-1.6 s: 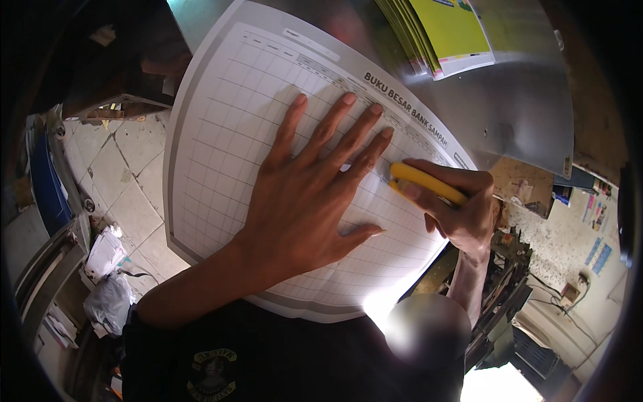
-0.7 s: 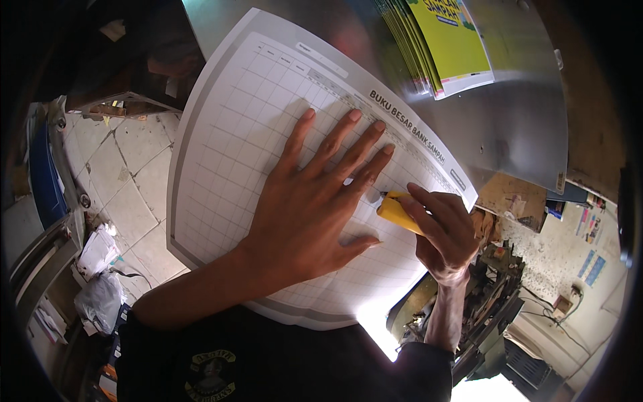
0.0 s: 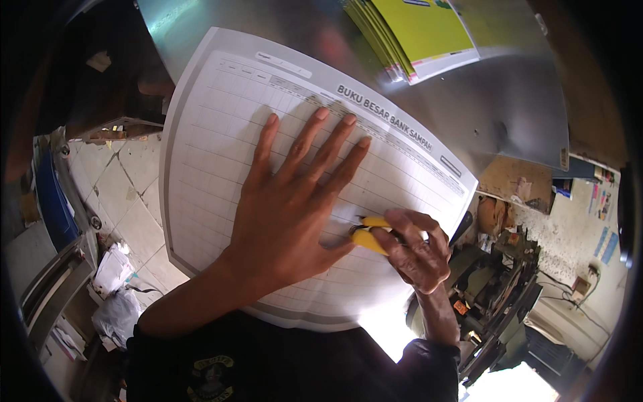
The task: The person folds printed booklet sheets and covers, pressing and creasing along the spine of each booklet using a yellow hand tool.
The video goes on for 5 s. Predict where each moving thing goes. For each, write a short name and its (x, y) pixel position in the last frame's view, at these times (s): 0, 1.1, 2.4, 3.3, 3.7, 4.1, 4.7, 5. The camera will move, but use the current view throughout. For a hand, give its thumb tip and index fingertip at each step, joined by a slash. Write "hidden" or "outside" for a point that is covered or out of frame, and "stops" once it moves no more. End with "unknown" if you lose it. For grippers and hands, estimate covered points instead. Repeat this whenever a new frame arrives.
yellow stapler: (374, 234) (418, 196) (398, 231) (396, 232) (387, 239) (400, 230) stops
blue and green booklet with ledger pages: (327, 191) (383, 126) (332, 175) stops
left hand: (351, 241)/(368, 147) (406, 2)/outside (349, 269)/(373, 181) (349, 274)/(373, 184) (345, 275)/(370, 183) stops
right hand: (370, 242)/(373, 227) (414, 205)/(408, 169) (392, 234)/(388, 209) (391, 235)/(389, 209) (387, 238)/(389, 218) (382, 235)/(395, 211) (377, 239)/(392, 215) (377, 235)/(394, 216)

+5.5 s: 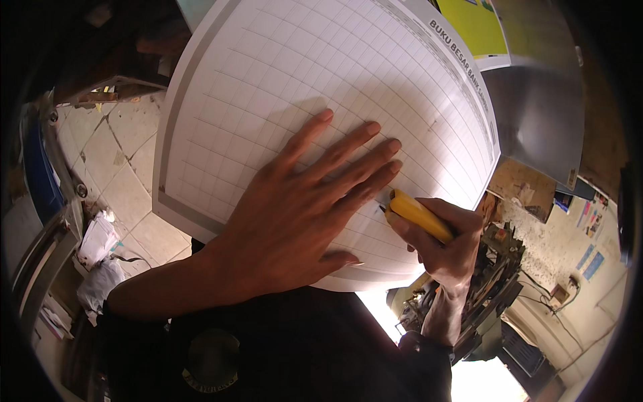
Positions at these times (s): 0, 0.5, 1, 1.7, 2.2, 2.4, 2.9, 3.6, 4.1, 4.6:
yellow stapler: (418, 216) (438, 190) (411, 228) (416, 226) (407, 229) (403, 228) (378, 233) (477, 262) (459, 236) (448, 219)
blue and green booklet with ledger pages: (357, 159) (363, 155) (358, 162) (354, 162) (358, 163) (355, 160) (376, 145) (382, 154) (374, 151) (571, 226)
left hand: (355, 265)/(395, 170) (361, 265)/(390, 171) (354, 262)/(399, 172) (356, 264)/(400, 173) (357, 262)/(402, 170) (356, 257)/(401, 167) (349, 257)/(385, 166) (336, 249)/(382, 161) (313, 274)/(367, 227) (474, 335)/(477, 219)
right hand: (395, 220)/(406, 204) (427, 195)/(423, 180) (408, 230)/(407, 201) (399, 229)/(407, 203) (397, 232)/(404, 205) (400, 232)/(403, 204) (388, 246)/(380, 224) (459, 255)/(497, 241) (466, 240)/(464, 227) (458, 223)/(453, 208)

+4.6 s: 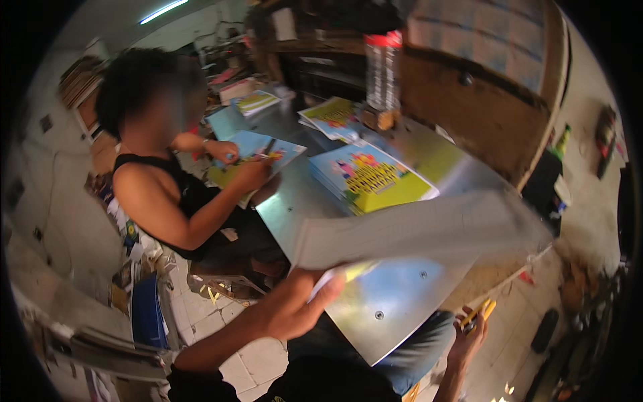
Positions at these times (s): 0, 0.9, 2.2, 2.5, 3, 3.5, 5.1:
yellow stapler: (476, 317) (411, 320) (394, 331) (391, 333) (402, 332) (471, 239) (458, 236)
blue and green booklet with ledger pages: (412, 236) (368, 292) (355, 305) (358, 304) (362, 303) (370, 296) (373, 303)
left hand: (342, 284)/(350, 268) (342, 339)/(337, 327) (367, 342)/(379, 311) unknown
right hand: (484, 312)/(479, 307) (404, 329)/(407, 307) (399, 340)/(390, 321) (394, 341)/(390, 325) (409, 340)/(402, 319) (468, 242)/(474, 230) (395, 278)/(399, 262)

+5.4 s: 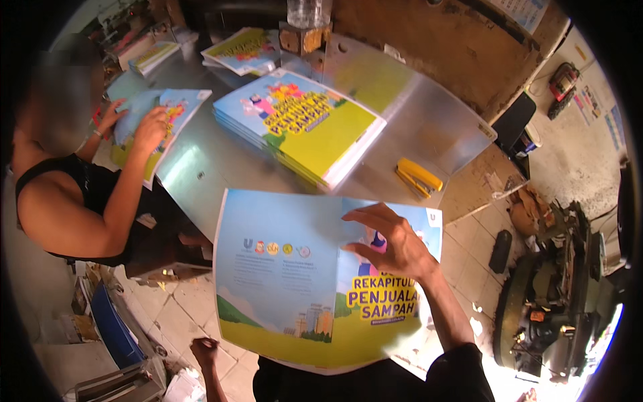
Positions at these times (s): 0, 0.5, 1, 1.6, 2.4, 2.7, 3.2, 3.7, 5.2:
yellow stapler: (418, 178) (418, 178) (418, 178) (418, 178) (418, 178) (418, 178) (418, 178) (418, 178) (375, 262)
blue and green booklet with ledger pages: (334, 279) (330, 276) (336, 268) (336, 270) (337, 272) (339, 268) (338, 274) (328, 282) (316, 282)
left hand: (221, 341)/(214, 343) (209, 258)/(207, 248) (334, 281)/(337, 260) (330, 270)/(332, 261) (334, 270)/(333, 258) (333, 270)/(330, 255) (332, 270)/(329, 252) (331, 258)/(327, 219) (353, 283)/(343, 235)
right hand: (354, 243)/(352, 217) (336, 242)/(337, 221) (454, 199)/(454, 193) (515, 135)/(535, 136) (503, 121)/(529, 118) (520, 150)/(528, 139) (517, 147)/(523, 137) (460, 164)/(457, 155) (371, 269)/(355, 253)

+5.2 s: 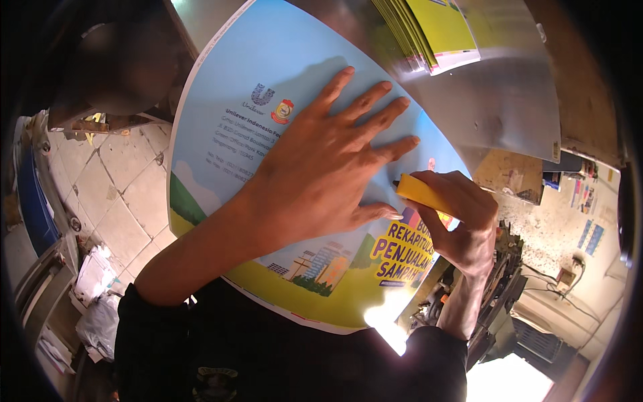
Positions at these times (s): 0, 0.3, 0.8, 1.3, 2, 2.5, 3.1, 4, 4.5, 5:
yellow stapler: (427, 196) (426, 199) (422, 194) (464, 122) (474, 114) stops
blue and green booklet with ledger pages: (337, 186) (335, 187) (339, 182) (348, 192) (337, 198) (331, 195) (340, 185) (375, 162) outside (371, 34)
left hand: (394, 211)/(410, 141) (386, 213)/(413, 144) (378, 217)/(413, 144) (374, 215)/(404, 115) (371, 214)/(397, 120) (368, 212)/(392, 119) (382, 163)/(413, 79) (457, 100)/(394, 73) unknown
right hand: (419, 201)/(417, 174) (414, 204)/(414, 177) (405, 202)/(415, 173) (468, 122)/(476, 107) (397, 192)/(401, 184) (387, 200)/(398, 182) (484, 196)/(523, 190) (479, 192)/(471, 148) (398, 162)/(380, 68) (475, 115)/(466, 81)

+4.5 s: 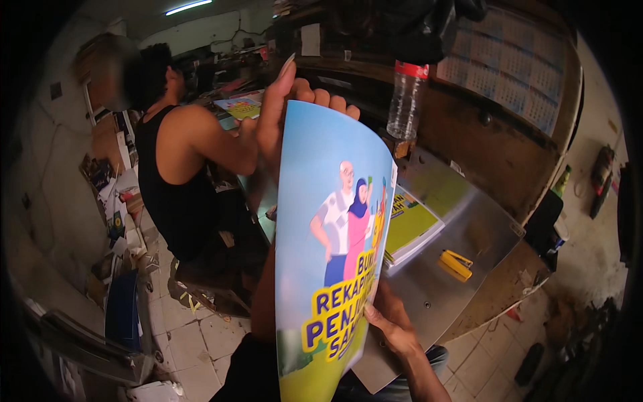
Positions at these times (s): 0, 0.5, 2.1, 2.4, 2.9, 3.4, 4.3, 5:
blue and green booklet with ledger pages: (332, 246) (372, 258) (386, 215) stops
left hand: (290, 74)/(305, 113) (303, 223)/(330, 222) (342, 370)/(347, 333) (351, 363)/(363, 329) (502, 283)/(498, 265) (493, 241)/(494, 231) (406, 279)/(513, 287) (422, 156)/(426, 148)
right hand: (361, 306)/(364, 277) (413, 274)/(413, 259) (562, 205)/(562, 205) (568, 209)/(567, 207) (372, 256)/(369, 252) (318, 263)/(319, 274) (326, 268)/(328, 279) (332, 270)/(325, 274)

